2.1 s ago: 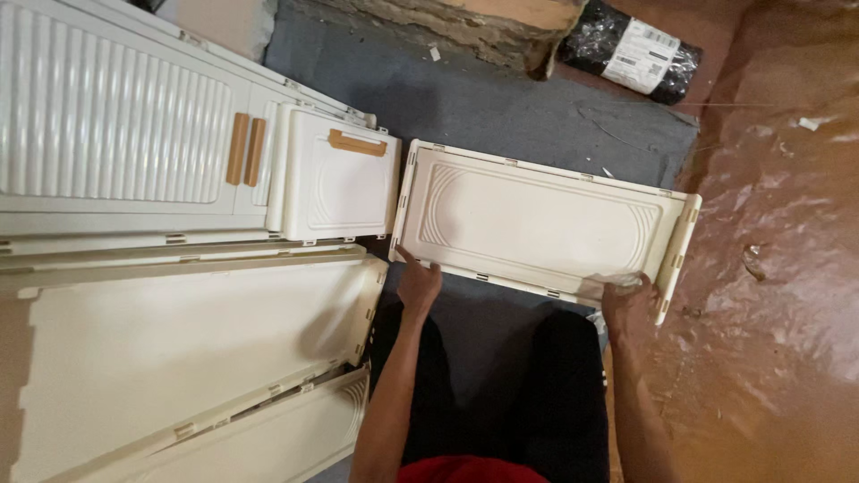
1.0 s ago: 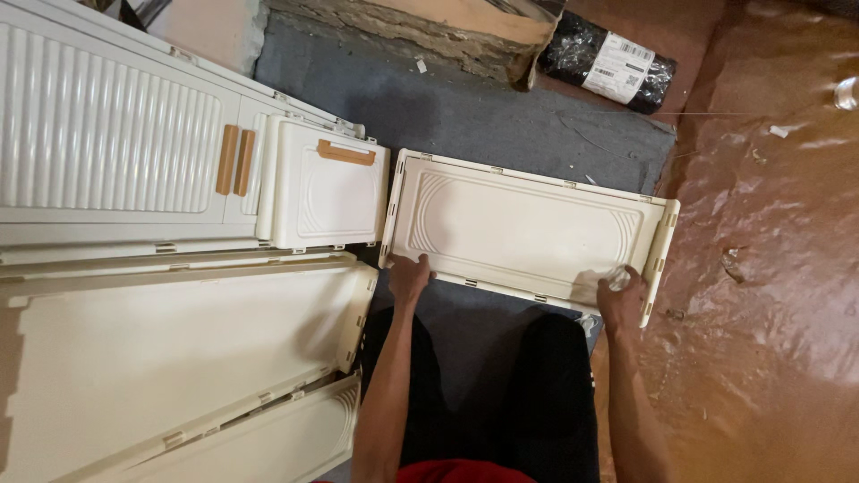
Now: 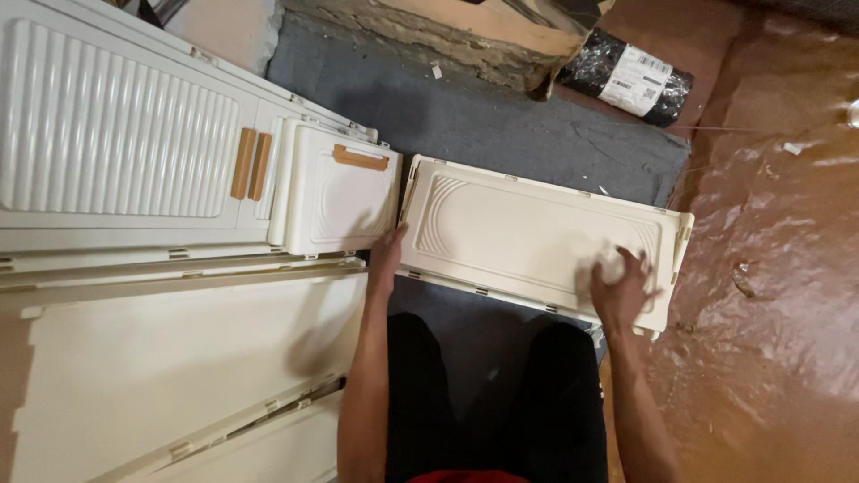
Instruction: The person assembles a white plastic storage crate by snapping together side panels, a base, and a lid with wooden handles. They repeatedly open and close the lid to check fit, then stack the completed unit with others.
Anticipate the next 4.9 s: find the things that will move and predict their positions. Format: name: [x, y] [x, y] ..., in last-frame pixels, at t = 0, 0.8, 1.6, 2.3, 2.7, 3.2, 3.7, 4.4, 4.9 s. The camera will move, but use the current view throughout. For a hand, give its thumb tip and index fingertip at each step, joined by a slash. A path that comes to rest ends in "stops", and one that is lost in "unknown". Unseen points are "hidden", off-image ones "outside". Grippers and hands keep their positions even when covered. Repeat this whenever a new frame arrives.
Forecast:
white embossed plastic panel: [534, 241] [521, 247] [523, 240] [527, 235] [527, 237] [529, 241] [522, 246] [523, 250] [493, 249]
left hand: [406, 224]/[407, 226] [424, 217]/[433, 216] [413, 222]/[432, 208] [416, 228]/[430, 217] [417, 226]/[427, 216] [417, 234]/[421, 224] [420, 228]/[429, 220] [412, 234]/[416, 216] [346, 261]/[383, 245]
right hand: [595, 264]/[619, 246] [467, 215]/[489, 182] [469, 220]/[489, 182] [463, 222]/[483, 186] [461, 218]/[485, 185] [463, 220]/[483, 188] [461, 216]/[479, 190] [513, 212]/[526, 193] [575, 204]/[566, 210]

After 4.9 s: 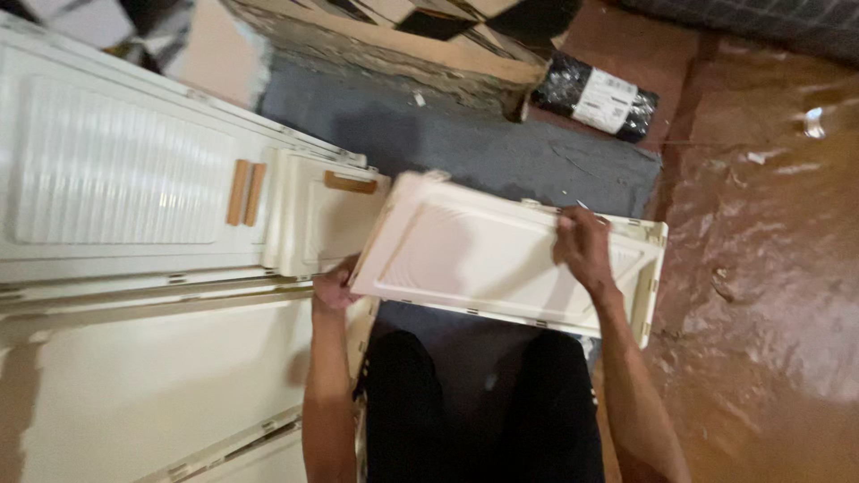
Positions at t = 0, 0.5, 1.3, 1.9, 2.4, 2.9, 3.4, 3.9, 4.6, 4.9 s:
white embossed plastic panel: [494, 258] [374, 254] [272, 245] [249, 207] [249, 207] [249, 207] [249, 207] [249, 207] hidden hidden
white plastic tray with slotted rim: [523, 271] [523, 271] [523, 271] [523, 271] [532, 271] [540, 274] [511, 258] [437, 233] [111, 306] [170, 247]
left hand: [348, 276]/[382, 261] [407, 312]/[405, 305] [346, 291]/[346, 288] [354, 299]/[344, 311] [412, 285]/[396, 273] [405, 272]/[394, 263] [381, 268]/[368, 244] [336, 273]/[291, 255] [166, 302]/[89, 294] [202, 306]/[87, 318]
right hand: [564, 219]/[556, 224] [499, 207]/[491, 207] [410, 285]/[406, 258] [429, 290]/[426, 261] [621, 311]/[649, 294] [651, 338]/[669, 325] [623, 326]/[638, 310] [569, 298]/[578, 288] [337, 264]/[341, 218] [316, 271]/[325, 224]

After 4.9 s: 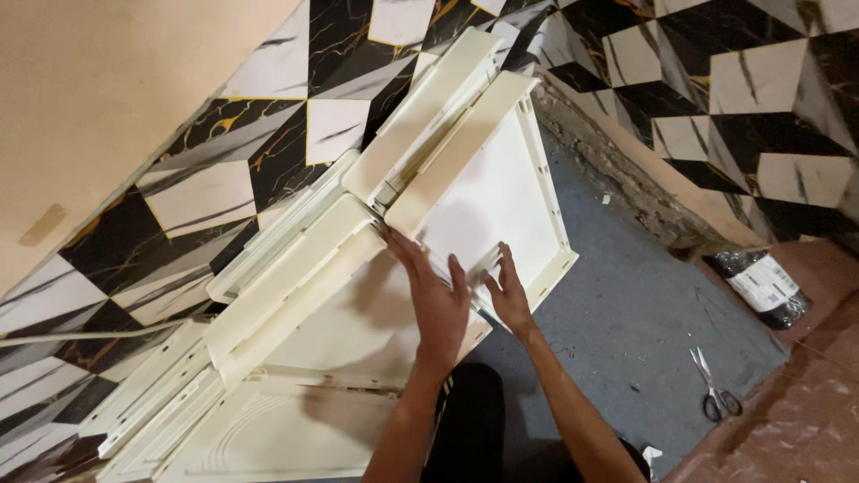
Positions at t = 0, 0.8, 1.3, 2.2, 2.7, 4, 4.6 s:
white plastic tray with slotted rim: [490, 201] [513, 179] stops
white plastic tray with slotted rim: [349, 315] [349, 315] [349, 315] [397, 331] [428, 348] [434, 327] [527, 308]
left hand: [453, 255]/[394, 230] [489, 304]/[451, 262] [387, 370]/[348, 354] [354, 396]/[337, 396] [369, 407]/[346, 410] [387, 378]/[374, 367] [466, 383]/[444, 345]
right hand: [484, 273]/[504, 240] [534, 321]/[535, 298] [515, 352]/[511, 330] [472, 319]/[494, 285] [507, 314]/[513, 300] [522, 306]/[529, 286] [648, 340]/[683, 310]

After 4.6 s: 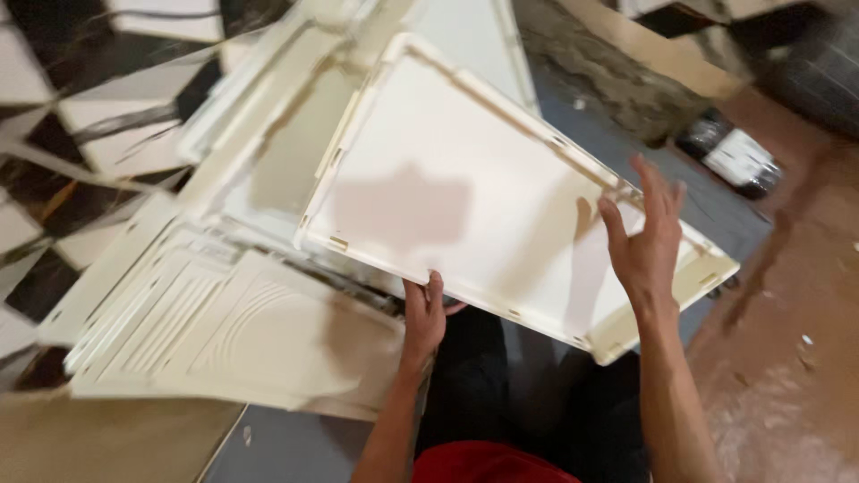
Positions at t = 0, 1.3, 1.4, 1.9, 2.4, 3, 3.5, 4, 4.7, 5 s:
white plastic tray with slotted rim: [490, 201] [666, 254] [675, 254] [672, 259] [673, 259] [681, 259] [678, 260] [680, 247] [602, 320] [602, 320]
left hand: [436, 277]/[413, 249] [538, 249]/[532, 249] [543, 249]/[537, 248] [546, 257]/[540, 265] [517, 229]/[502, 230] [527, 228]/[511, 216] [528, 221]/[506, 218] [527, 241]/[506, 236] [376, 322]/[358, 303] [241, 407]/[191, 421]
right hand: [603, 209]/[634, 171] [751, 351]/[768, 349] [761, 350]/[790, 350] [770, 351]/[794, 343] [757, 365]/[777, 355] [756, 361]/[780, 354] [758, 362]/[778, 353] [740, 338]/[777, 334] [470, 310]/[468, 288] [357, 336]/[351, 308]

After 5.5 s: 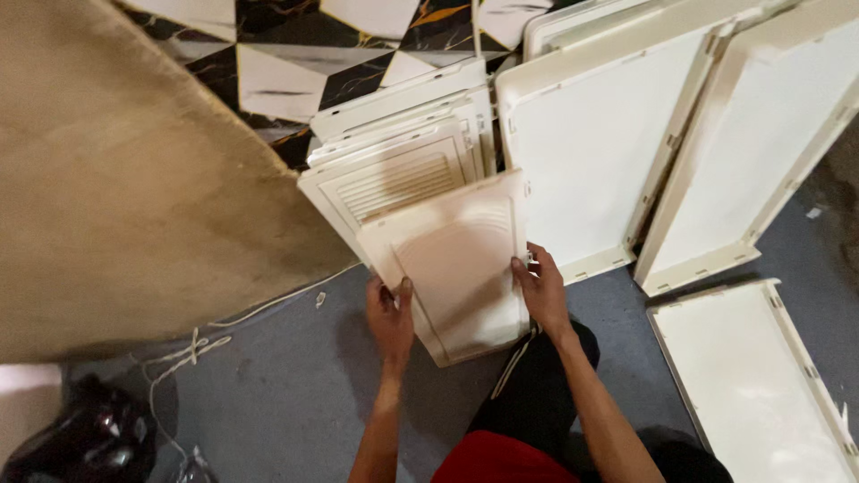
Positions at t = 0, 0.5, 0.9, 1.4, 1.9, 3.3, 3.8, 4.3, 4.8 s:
white embossed plastic panel: [456, 268] [608, 272] [751, 375] [760, 376] [746, 441] [796, 426] [797, 421] [795, 426] [793, 430]
left hand: [407, 283]/[397, 273] [512, 280]/[505, 267] [636, 324]/[626, 319] [677, 363]/[679, 356] [705, 333]/[695, 328] [724, 355]/[721, 357] [726, 349]/[721, 352] [744, 369]/[719, 384] [794, 317]/[814, 299]
right hand: [512, 261]/[521, 246] [673, 325]/[672, 306] [815, 463]/[811, 447] outside outside [839, 439]/outside outside outside outside

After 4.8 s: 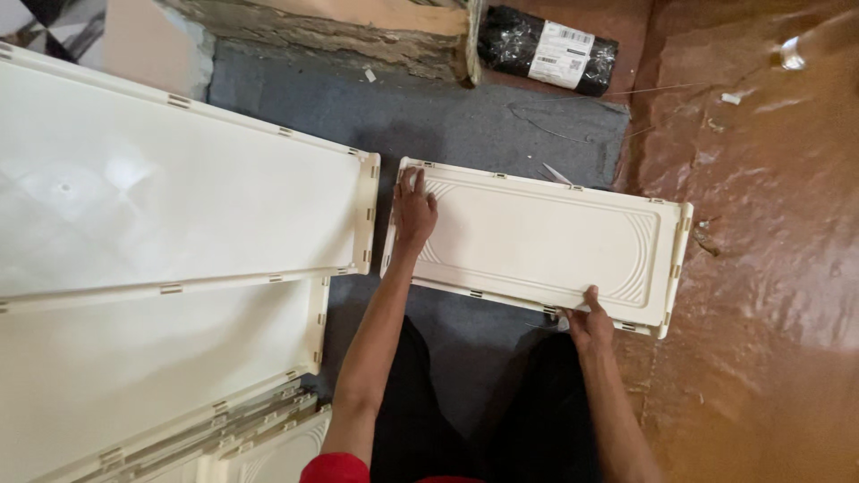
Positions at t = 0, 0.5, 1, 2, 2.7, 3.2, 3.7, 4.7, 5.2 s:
white embossed plastic panel: [534, 244] [528, 244] [528, 242] [520, 232] [523, 231] [519, 225] [517, 225] [522, 226] [530, 228]
left hand: [430, 195]/[421, 170] [431, 195]/[420, 166] [436, 195]/[421, 164] [482, 201]/[484, 168] [488, 197]/[489, 167] [509, 200]/[503, 163] [556, 200]/[565, 174] [627, 225]/[641, 190] [530, 301]/[539, 249]
right hand: [594, 285]/[584, 283] [587, 289]/[583, 286] [636, 305]/[645, 304] [634, 283]/[656, 274] [642, 279]/[657, 278] [637, 276]/[653, 273] [635, 277]/[651, 274] [635, 287]/[652, 271] [646, 307]/[656, 295]

